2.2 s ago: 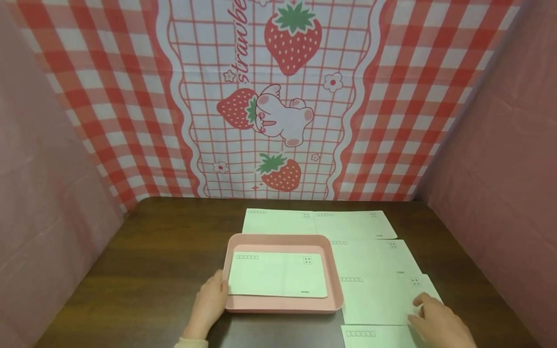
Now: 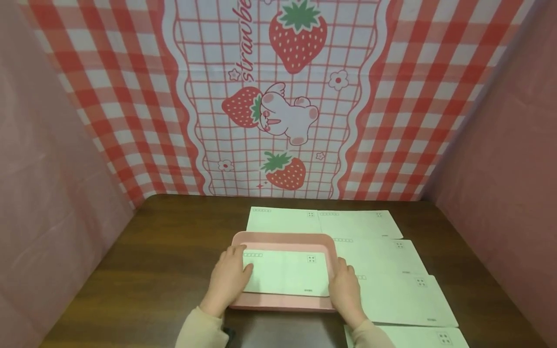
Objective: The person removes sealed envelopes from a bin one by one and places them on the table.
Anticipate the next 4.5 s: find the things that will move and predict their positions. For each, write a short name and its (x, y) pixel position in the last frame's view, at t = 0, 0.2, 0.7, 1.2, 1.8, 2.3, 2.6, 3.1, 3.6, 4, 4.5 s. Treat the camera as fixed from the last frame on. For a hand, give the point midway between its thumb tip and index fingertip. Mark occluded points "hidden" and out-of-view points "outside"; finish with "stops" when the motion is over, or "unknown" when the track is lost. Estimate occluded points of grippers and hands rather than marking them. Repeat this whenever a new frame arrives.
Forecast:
white envelope: (281, 273) (281, 273) (281, 273) (283, 275) (284, 273) (284, 272) (286, 272) (287, 273) (284, 272) (277, 269) (248, 234)
left hand: (252, 254) (259, 257) (260, 257) (261, 269) (259, 266) (263, 273) (259, 266) (253, 256) (255, 255) (241, 242) (215, 225)

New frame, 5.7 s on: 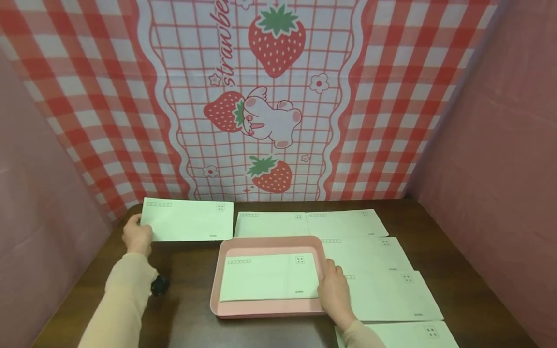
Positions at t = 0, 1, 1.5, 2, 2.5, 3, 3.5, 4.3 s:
white envelope: (187, 220) (194, 223) stops
left hand: (151, 222) (162, 217) (165, 219) (173, 228) (175, 232) (181, 219) (245, 263) (245, 274)

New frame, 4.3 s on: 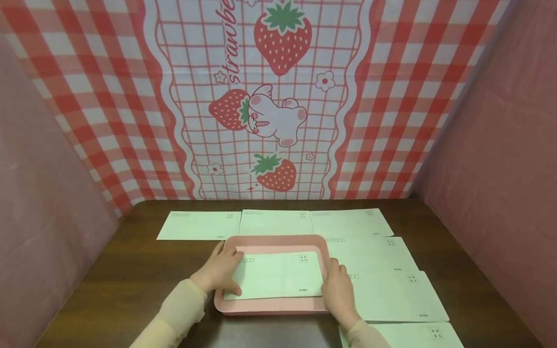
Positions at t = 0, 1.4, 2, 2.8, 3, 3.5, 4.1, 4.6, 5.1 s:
white envelope: (273, 276) (274, 271) (271, 260) (231, 252) (223, 251) (204, 251) (175, 252) hidden hidden
left hand: (249, 272) (250, 247) (241, 239) (202, 227) (194, 227) (175, 231) (148, 235) unknown

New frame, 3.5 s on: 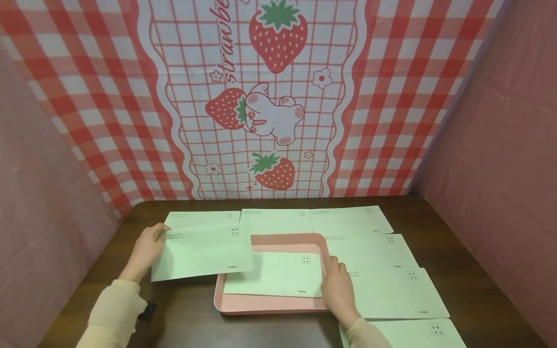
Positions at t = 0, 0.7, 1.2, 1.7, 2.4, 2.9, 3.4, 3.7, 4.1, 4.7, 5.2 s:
white envelope: (203, 251) (174, 252) hidden hidden (177, 259) stops
left hand: (174, 231) (146, 236) unknown

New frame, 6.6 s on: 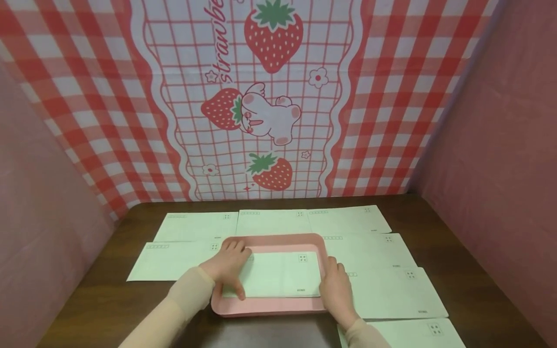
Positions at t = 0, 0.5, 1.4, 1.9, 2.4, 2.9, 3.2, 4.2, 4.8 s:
white envelope: (271, 275) (271, 274) (270, 271) (267, 265) (255, 254) (248, 251) (242, 257) (196, 281) (162, 302)
left hand: (255, 273) (257, 258) (252, 250) (245, 249) (229, 239) (217, 234) (215, 235) (172, 248) (144, 268)

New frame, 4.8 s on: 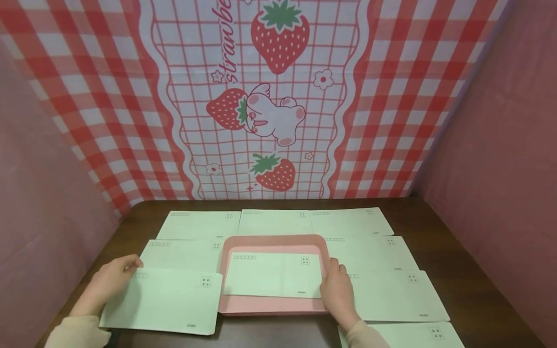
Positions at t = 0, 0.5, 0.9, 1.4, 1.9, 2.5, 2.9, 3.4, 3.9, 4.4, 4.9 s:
left hand: (147, 265) (140, 275) (150, 271) (153, 277) (162, 273) (249, 258) (258, 267) (257, 268) (259, 253) (258, 250) (253, 242)

